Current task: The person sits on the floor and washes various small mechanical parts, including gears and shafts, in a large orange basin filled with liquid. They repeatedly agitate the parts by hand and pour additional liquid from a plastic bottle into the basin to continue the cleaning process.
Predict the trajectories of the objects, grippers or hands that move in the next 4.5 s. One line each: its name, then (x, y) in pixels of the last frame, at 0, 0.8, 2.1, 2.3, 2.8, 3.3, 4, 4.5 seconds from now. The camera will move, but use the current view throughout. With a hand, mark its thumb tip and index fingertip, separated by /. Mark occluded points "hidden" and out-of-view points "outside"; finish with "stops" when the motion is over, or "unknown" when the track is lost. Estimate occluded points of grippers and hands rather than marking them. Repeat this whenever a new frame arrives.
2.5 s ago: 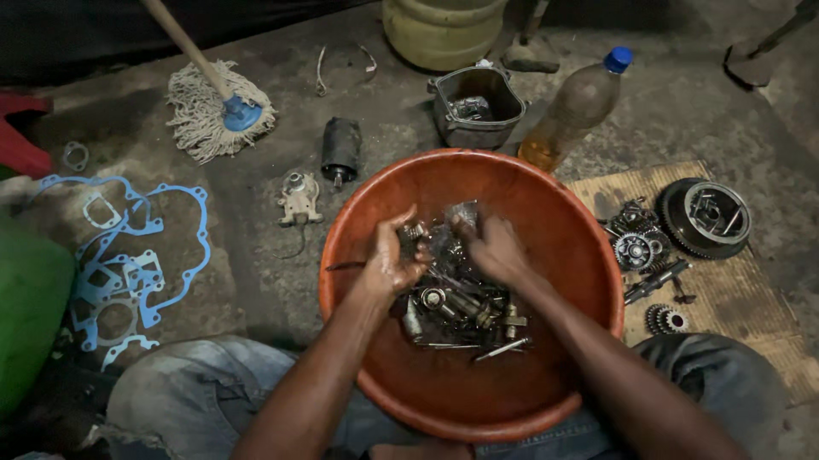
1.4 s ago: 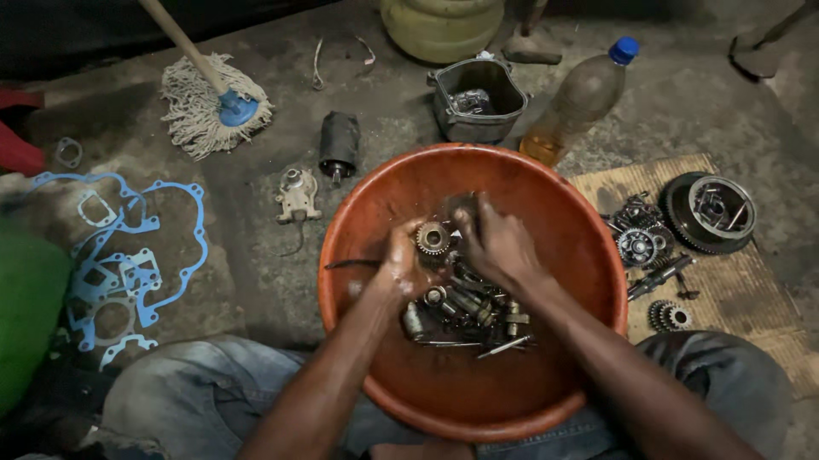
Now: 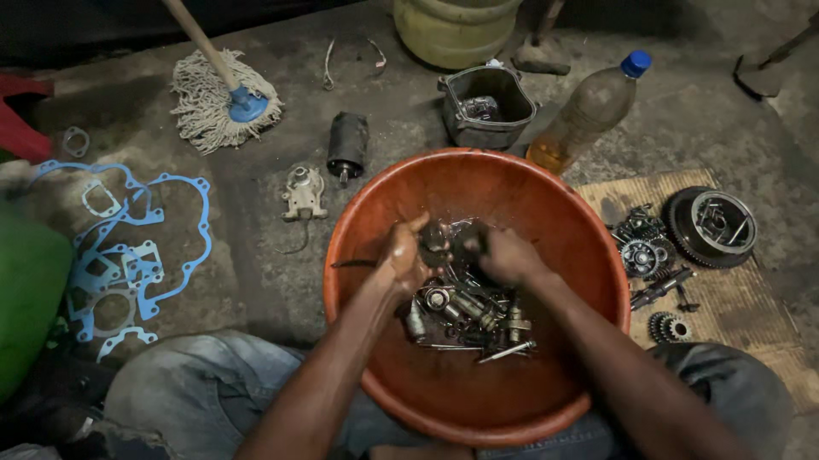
small metal gear shaft: (434, 243) (441, 245) (418, 229) (423, 242) (430, 246) (425, 251) (420, 227) (408, 230)
dark cleaning rag: (473, 240) (479, 236) (466, 220) (443, 230) (444, 224) (455, 239) (482, 256) (459, 269)
left hand: (424, 211)/(445, 227) (430, 215)/(452, 235) (405, 200)/(426, 213) (419, 210)/(442, 212) (420, 217)/(443, 216) (418, 215)/(438, 216) (406, 207)/(428, 206) (395, 201)/(413, 209)
right hand: (483, 249)/(475, 224) (491, 233)/(479, 203) (445, 214)/(440, 225) (438, 257)/(428, 219) (454, 249)/(427, 201) (474, 248)/(444, 236) (492, 270)/(487, 251) (462, 294)/(467, 276)

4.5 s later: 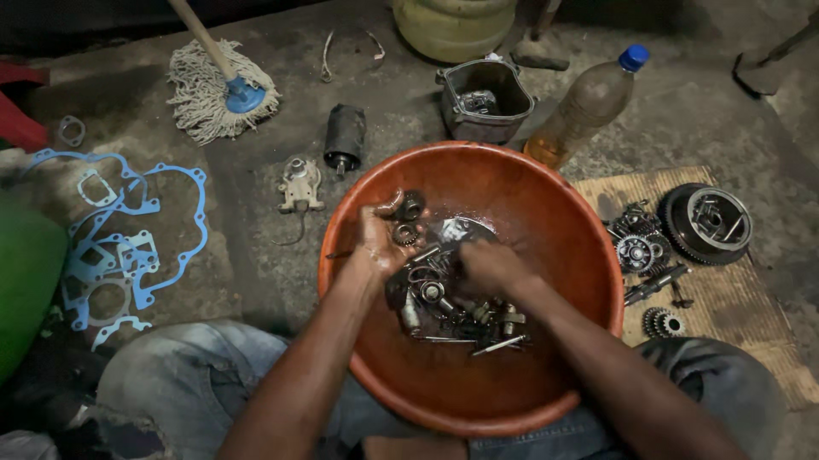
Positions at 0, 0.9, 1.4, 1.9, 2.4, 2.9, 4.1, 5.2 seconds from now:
small metal gear shaft: (407, 222) (400, 221) (401, 219) (401, 219) (404, 220) (415, 228) (416, 230) (423, 236)
dark cleaning rag: (457, 262) (469, 244) (465, 252) (452, 258) (461, 237) (450, 232) (461, 234) (455, 228)
left hand: (394, 194)/(413, 202) (391, 192)/(403, 201) (388, 194)/(405, 197) (388, 192)/(404, 198) (394, 192)/(409, 201) (410, 204)/(427, 211) (412, 202)/(429, 207) (427, 211)/(439, 216)
right hand: (460, 287)/(466, 270) (473, 267)/(470, 267) (471, 267)/(460, 250) (447, 271)/(448, 259) (453, 249)/(435, 220) (448, 244)/(435, 232) (459, 250)/(446, 239) (461, 245)/(456, 235)

